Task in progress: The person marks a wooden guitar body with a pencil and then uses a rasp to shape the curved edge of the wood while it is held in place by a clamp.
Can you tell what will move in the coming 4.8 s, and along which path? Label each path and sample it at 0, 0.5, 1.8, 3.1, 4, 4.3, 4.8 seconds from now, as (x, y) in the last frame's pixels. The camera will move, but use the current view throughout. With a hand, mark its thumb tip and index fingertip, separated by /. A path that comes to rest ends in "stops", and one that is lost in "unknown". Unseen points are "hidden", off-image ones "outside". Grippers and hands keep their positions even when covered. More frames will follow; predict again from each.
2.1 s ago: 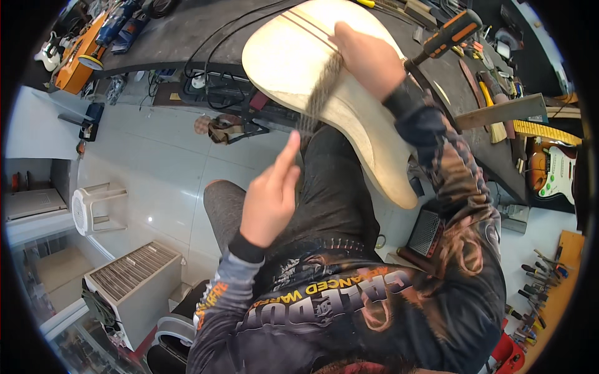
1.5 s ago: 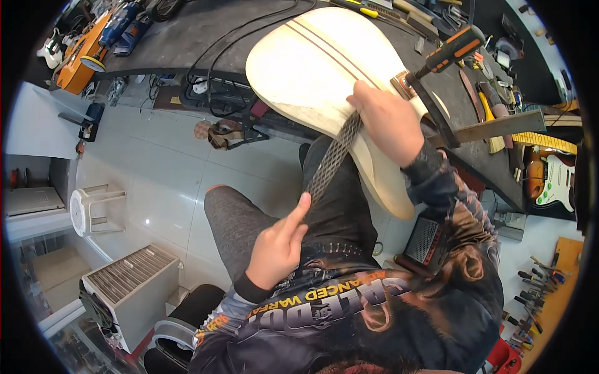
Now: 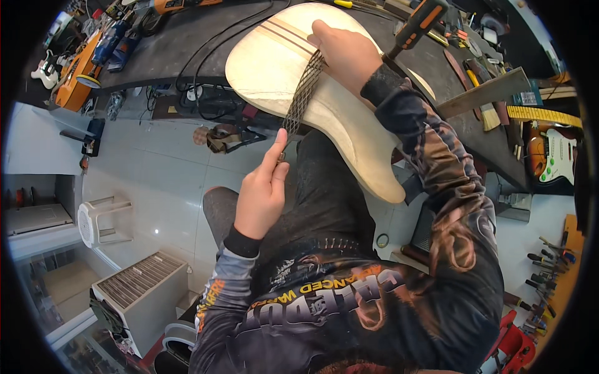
metal lattice saw rasp: (300, 99) (314, 117) (208, 145) (198, 155) (198, 154) (199, 147) (195, 155)
left hand: (284, 176)/(283, 141) (294, 187)/(294, 152) (227, 175)/(223, 174) (220, 172)/(217, 173) (222, 174)/(218, 174) (221, 172)/(219, 170) (218, 176)/(215, 174)
right hand: (315, 48)/(327, 44) (333, 62)/(344, 59) (293, 160)/(296, 146) (266, 177)/(264, 140) (326, 133)/(332, 100) (356, 179)/(358, 144) (356, 173)/(353, 136)

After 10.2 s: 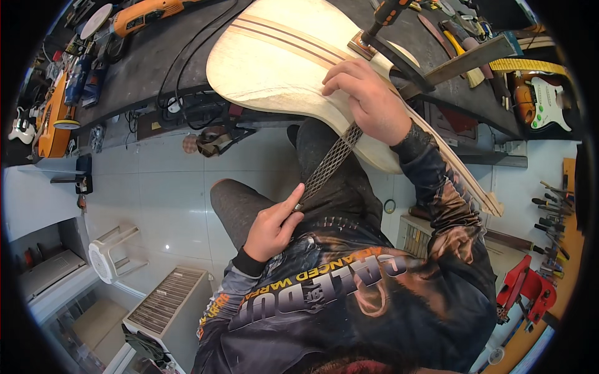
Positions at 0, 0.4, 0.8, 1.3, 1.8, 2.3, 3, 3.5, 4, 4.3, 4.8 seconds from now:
metal lattice saw rasp: (328, 165) (330, 152) (332, 158) (331, 153) (328, 128) (329, 143) (323, 113) (314, 95) (319, 108) (327, 145) (319, 122)
left hand: (299, 215)/(300, 183) (307, 205)/(306, 170) (308, 209)/(307, 175) (307, 206)/(307, 172) (307, 192)/(307, 157) (311, 198)/(309, 165) (306, 176)/(301, 142) (297, 158)/(290, 125) (302, 178)/(298, 145) (305, 199)/(306, 166) (299, 187)/(296, 153)
right hand: (353, 91)/(332, 88) (353, 78)/(342, 78) (353, 85)/(348, 85) (353, 79)/(352, 81) (347, 62)/(347, 62) (344, 69)/(345, 71) (334, 46)/(335, 46) (324, 26)/(324, 27) (327, 43)/(329, 44) (347, 67)/(345, 67) (335, 54)/(334, 54)

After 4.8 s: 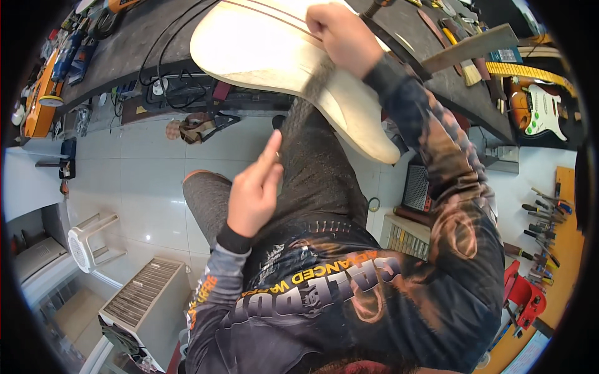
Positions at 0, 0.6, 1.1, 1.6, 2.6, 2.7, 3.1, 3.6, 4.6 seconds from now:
metal lattice saw rasp: (304, 105) (319, 143) (325, 153) (315, 123) (300, 98) (314, 136) (311, 126) (317, 131) (283, 72)
left hand: (279, 175)/(277, 136) (288, 200)/(290, 164) (289, 204)/(292, 170) (286, 182)/(286, 146) (280, 168)/(277, 128) (286, 197)/(287, 160) (285, 187)/(285, 151) (285, 191)/(285, 154) (273, 150)/(267, 112)
right hand: (327, 36)/(326, 36) (339, 59)/(340, 59) (346, 70)/(349, 72) (335, 45)/(341, 46) (315, 27)/(317, 27) (332, 58)/(331, 56) (329, 46)/(329, 46) (331, 47)/(332, 49) (295, 4)/(290, 3)

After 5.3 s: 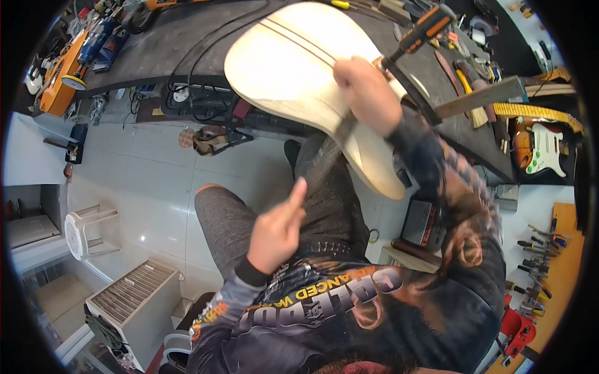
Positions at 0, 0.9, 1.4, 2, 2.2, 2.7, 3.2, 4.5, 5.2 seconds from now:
metal lattice saw rasp: (327, 155) (316, 146) (295, 109) (301, 139) (285, 101) (279, 106) (286, 140) (286, 152) (300, 83)
left hand: (298, 207)/(299, 172) (294, 203)/(291, 169) (280, 179)/(276, 143) (285, 201)/(280, 166) (271, 173)/(267, 138) (269, 176)/(261, 142) (274, 203)/(265, 170) (268, 194)/(262, 161) (281, 161)/(279, 122)
right hand: (343, 76)/(344, 77) (329, 68)/(328, 69) (307, 38)/(306, 38) (313, 64)/(313, 65) (291, 27)/(290, 26) (283, 31)/(284, 31) (293, 67)/(293, 67) (295, 65)/(295, 64) (315, 18)/(316, 19)

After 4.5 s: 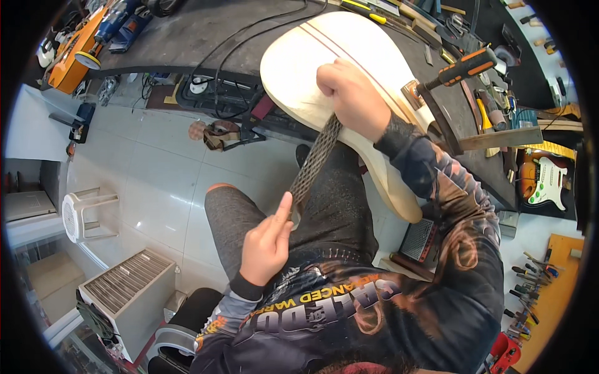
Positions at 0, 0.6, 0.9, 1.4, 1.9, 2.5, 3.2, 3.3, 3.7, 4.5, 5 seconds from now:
metal lattice saw rasp: (313, 164) (334, 94) (336, 138) (346, 107) (344, 110) (337, 168) (308, 129) (318, 165) (312, 163) (310, 157) (310, 139)
left hand: (290, 203)/(289, 170) (305, 171)/(308, 132) (306, 202)/(311, 165) (317, 178)/(321, 139) (317, 176)/(321, 138) (300, 220)/(305, 187) (291, 193)/(287, 156) (293, 214)/(290, 180) (288, 215)/(286, 181) (285, 213)/(283, 180) (287, 202)/(286, 168)
right hand: (330, 74)/(331, 74) (355, 29)/(356, 30) (362, 67)/(363, 69) (370, 43)/(373, 44) (366, 43)/(368, 46) (356, 83)/(356, 85) (324, 51)/(324, 51) (330, 76)/(331, 77) (324, 74)/(324, 75) (322, 69)/(322, 69) (327, 54)/(327, 54)

